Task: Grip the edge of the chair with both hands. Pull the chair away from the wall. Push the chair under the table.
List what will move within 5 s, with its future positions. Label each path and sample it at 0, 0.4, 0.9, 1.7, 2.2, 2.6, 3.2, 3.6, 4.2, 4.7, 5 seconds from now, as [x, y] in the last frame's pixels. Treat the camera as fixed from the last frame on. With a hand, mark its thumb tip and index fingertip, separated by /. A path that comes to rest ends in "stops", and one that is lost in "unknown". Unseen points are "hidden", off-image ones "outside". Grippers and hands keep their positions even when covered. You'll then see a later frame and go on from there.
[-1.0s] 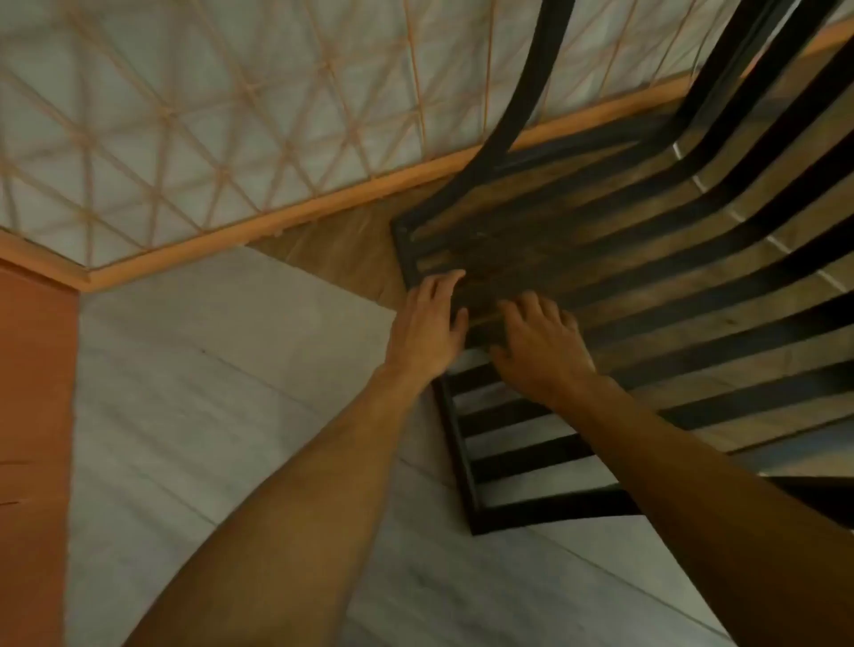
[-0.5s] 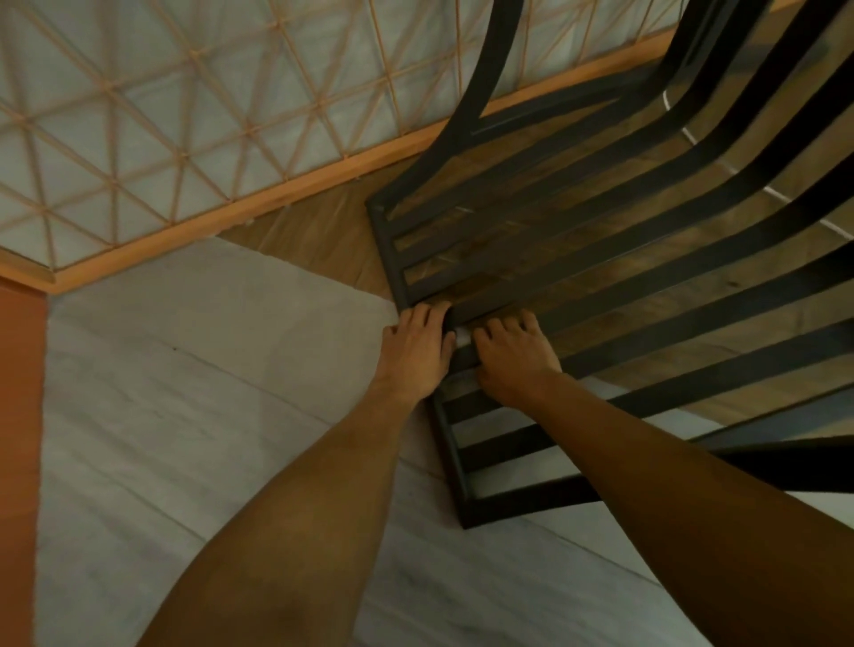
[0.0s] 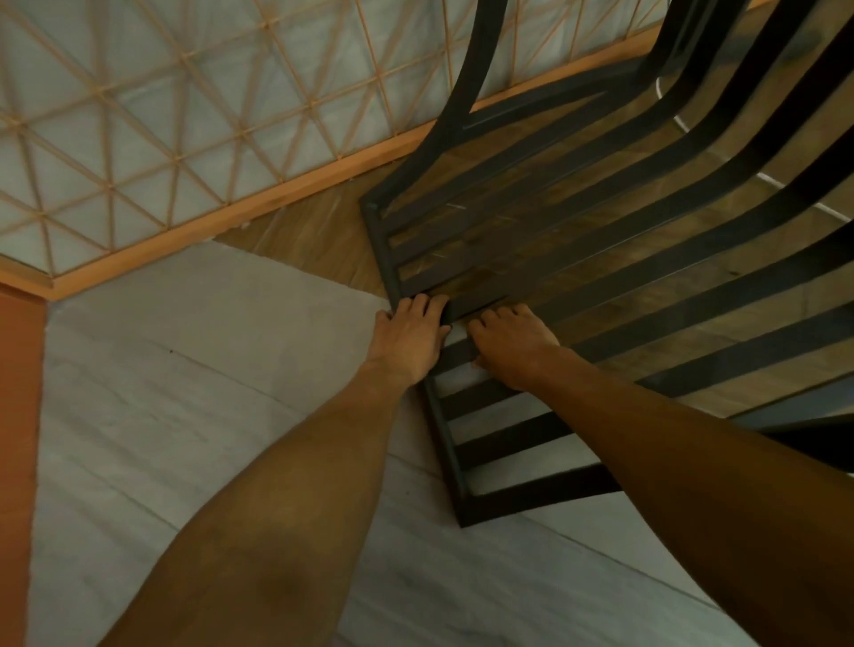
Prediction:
black slatted metal armchair: [654, 244] [649, 247] [675, 221] hidden hidden hidden hidden hidden hidden hidden hidden
left hand: [447, 322]/[439, 295] [448, 325]/[442, 299] [448, 313]/[439, 286] outside unknown
right hand: [473, 358]/[475, 326] [475, 363]/[474, 328] [481, 355]/[483, 337] outside unknown

